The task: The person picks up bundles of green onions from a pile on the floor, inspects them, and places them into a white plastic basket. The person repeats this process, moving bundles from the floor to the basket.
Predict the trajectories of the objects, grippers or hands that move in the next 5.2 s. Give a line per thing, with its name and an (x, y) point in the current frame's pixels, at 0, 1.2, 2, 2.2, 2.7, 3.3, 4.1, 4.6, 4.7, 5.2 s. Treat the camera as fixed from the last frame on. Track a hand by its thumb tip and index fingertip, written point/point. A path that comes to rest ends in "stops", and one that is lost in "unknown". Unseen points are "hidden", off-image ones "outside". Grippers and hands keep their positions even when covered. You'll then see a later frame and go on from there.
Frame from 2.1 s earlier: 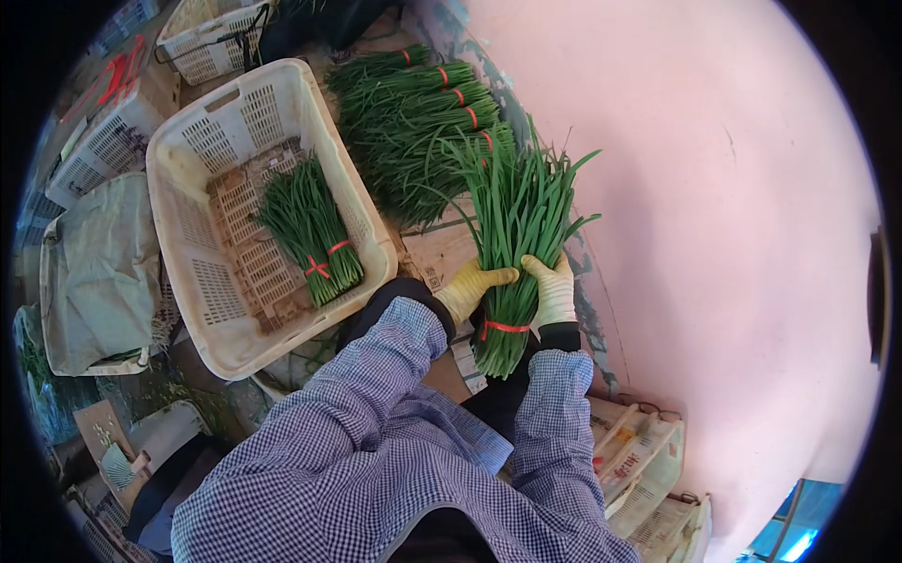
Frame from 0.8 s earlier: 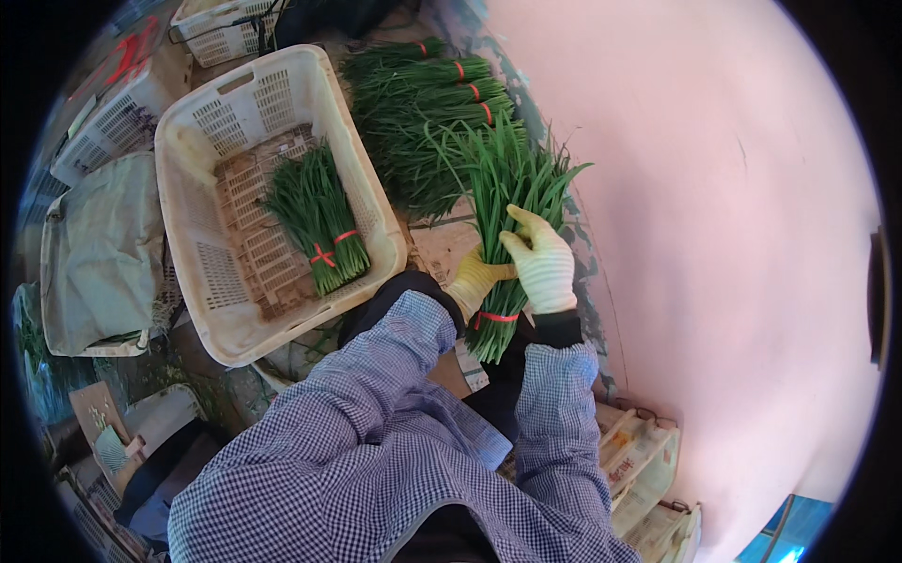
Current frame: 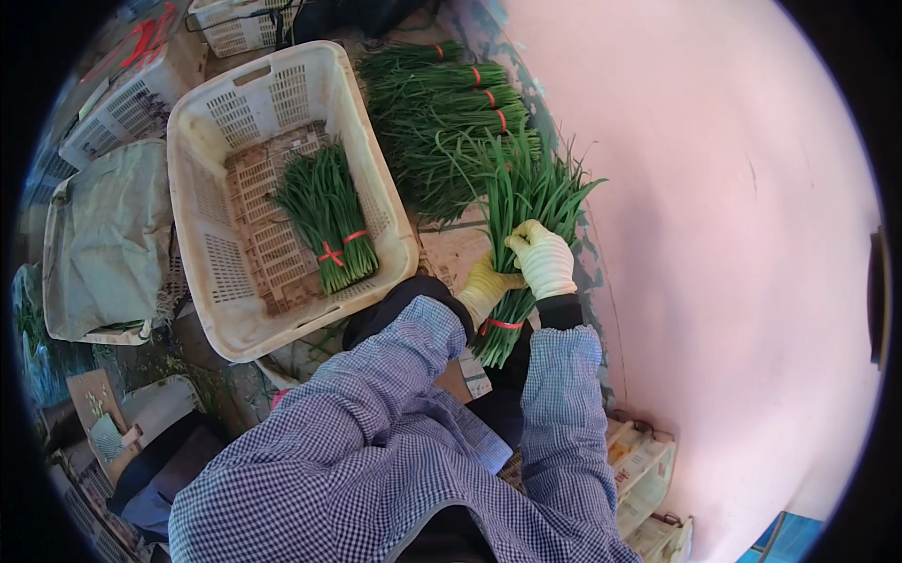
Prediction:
green onion bundle with red band: (519, 242) (497, 207) (261, 215) (280, 236) (287, 237) (289, 235) (289, 224) stops
left hand: (529, 282)/(516, 245) (500, 219)/(498, 200) (259, 215)/(257, 216) (282, 235)/(273, 238) (291, 249)/(274, 255) (314, 271)/(297, 270) (406, 140)/(406, 135) (462, 171)/(465, 127) (462, 169)/(461, 125) (464, 153)/(465, 133)
right hand: (508, 239)/(516, 237) (572, 291)/(572, 282) (391, 253)/(410, 221) (393, 255)/(413, 230) (392, 260)/(414, 237) (389, 260)/(407, 240) (382, 249)/(394, 225) (487, 308)/(495, 293) stops

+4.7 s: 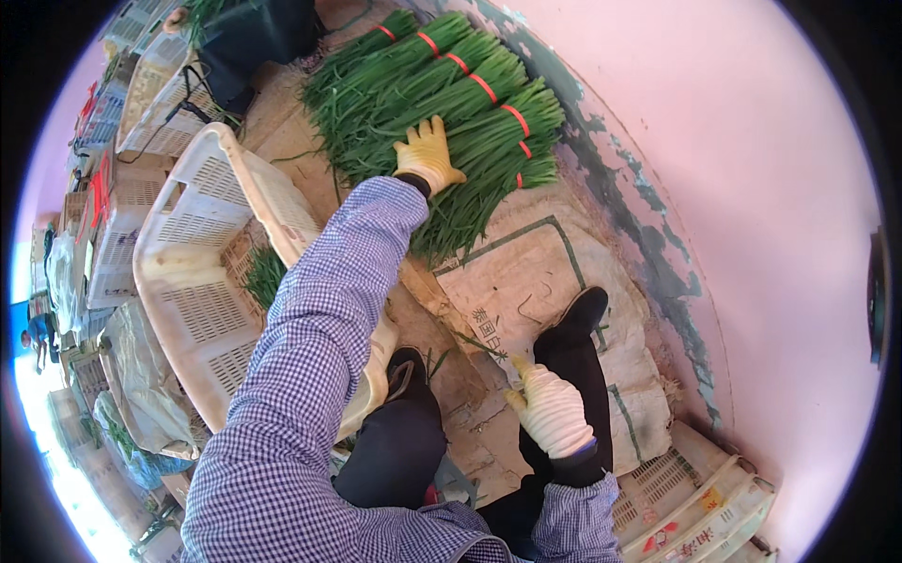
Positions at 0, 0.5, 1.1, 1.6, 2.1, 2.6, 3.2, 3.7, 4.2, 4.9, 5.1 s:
green onion bundle with red band: (469, 144) (467, 144) (486, 230) (473, 241) (459, 230) (466, 237) (527, 349) (513, 505) (504, 526) (380, 360) (373, 357)
green onion bundle with red band: hidden (472, 177) (466, 258) (423, 261) stops
left hand: (460, 176)/(432, 117) (450, 155)/(444, 124) (461, 239)/(486, 230) (440, 226)/(439, 195) (461, 327)/(458, 297) (464, 323)/(459, 298) (535, 353)/(544, 318) (537, 409)/(555, 363) (540, 417)/(561, 374) (454, 309)/(461, 280) (441, 308)/(452, 282)
right hand: (510, 394)/(522, 361) (506, 401)/(517, 368) (511, 396)/(523, 373) (518, 399)/(524, 372) (503, 282)/(523, 243) (507, 288)/(522, 263) (522, 360)/(549, 317) (605, 377)/(632, 308) (615, 370)/(628, 335) (549, 441)/(561, 415) (494, 428)/(500, 401)

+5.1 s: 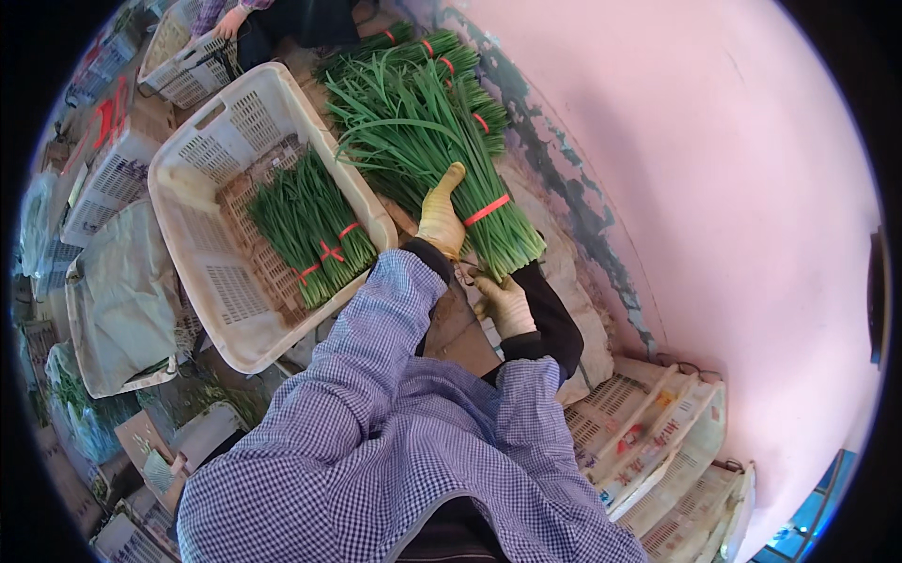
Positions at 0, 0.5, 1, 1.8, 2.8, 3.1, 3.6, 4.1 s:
green onion bundle with red band: (440, 158) (438, 155) (460, 158) (503, 170) (504, 168) (505, 169) (511, 168) (512, 185)
left hand: (459, 166)/(460, 162) (451, 163)/(456, 163) (480, 178)/(476, 172) (514, 203)/(515, 192) (524, 216)/(522, 199) stops
right hand: (479, 280)/(479, 269) (497, 296)/(497, 289) (538, 251)/(547, 234) (535, 202)/(551, 192) (555, 136)/(559, 136) (550, 129)/(547, 130) (627, 152)/(638, 131) (518, 151)/(544, 132)

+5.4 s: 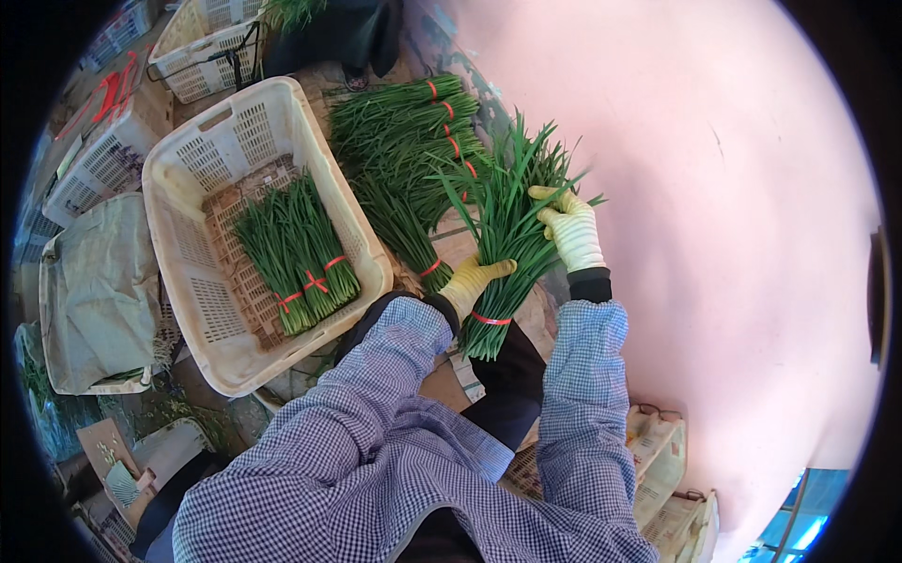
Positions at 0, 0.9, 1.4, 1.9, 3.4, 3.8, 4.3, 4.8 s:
right hand: (539, 215)/(533, 193) (576, 197)/(566, 185) (559, 209)/(557, 183) (513, 186)/(519, 134) (547, 179)/(546, 155) (538, 185)/(541, 170) (587, 157)/(583, 147) (561, 196)/(555, 177)

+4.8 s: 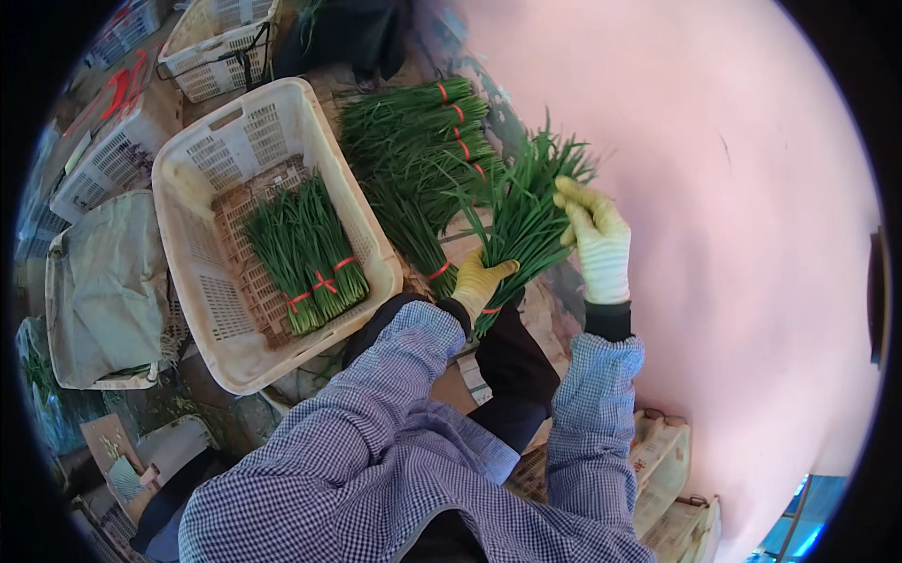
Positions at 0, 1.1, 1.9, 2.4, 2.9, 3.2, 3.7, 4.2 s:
green onion bundle with red band: (521, 235) (523, 241) (516, 241) (559, 258) (519, 250) (522, 242) (527, 243) (520, 238)
right hand: (574, 201)/(569, 183) (562, 156)/(549, 157) (502, 288)/(533, 257) (553, 296)/(555, 276) (526, 297)/(532, 267) (550, 267)/(563, 243) (500, 222)/(505, 219) (530, 236)/(533, 241)

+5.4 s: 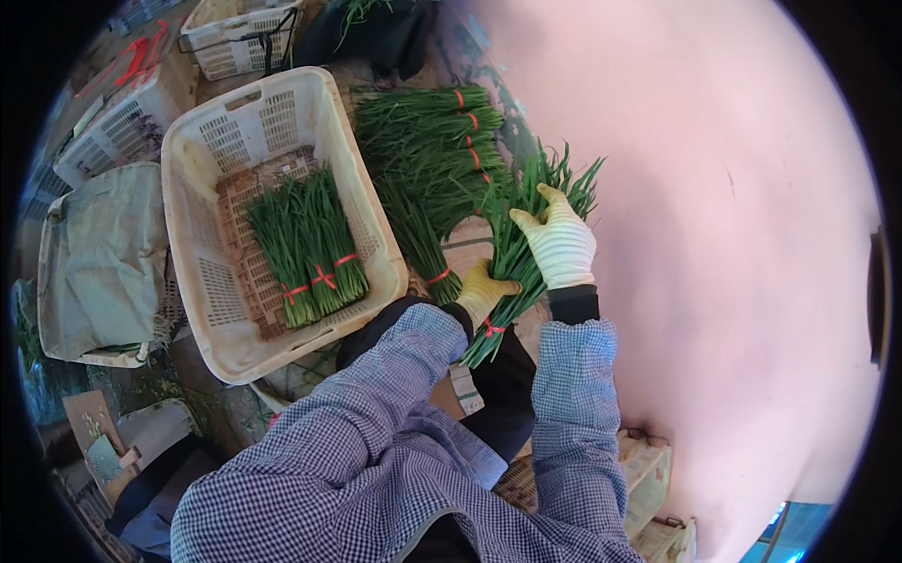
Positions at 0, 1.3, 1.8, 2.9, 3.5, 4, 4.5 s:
left hand: (517, 286)/(509, 267) (519, 288)/(505, 271) (510, 287)/(497, 270) (512, 283)/(499, 269) (512, 285)/(499, 270) (509, 264)/(504, 250) (511, 268)/(509, 254)
right hand: (521, 210)/(545, 191) (547, 181)/(558, 182) (580, 168)/(586, 166) (517, 205)/(517, 202) (585, 165)/(591, 148) (576, 259)/(585, 250) (518, 256)/(516, 236)

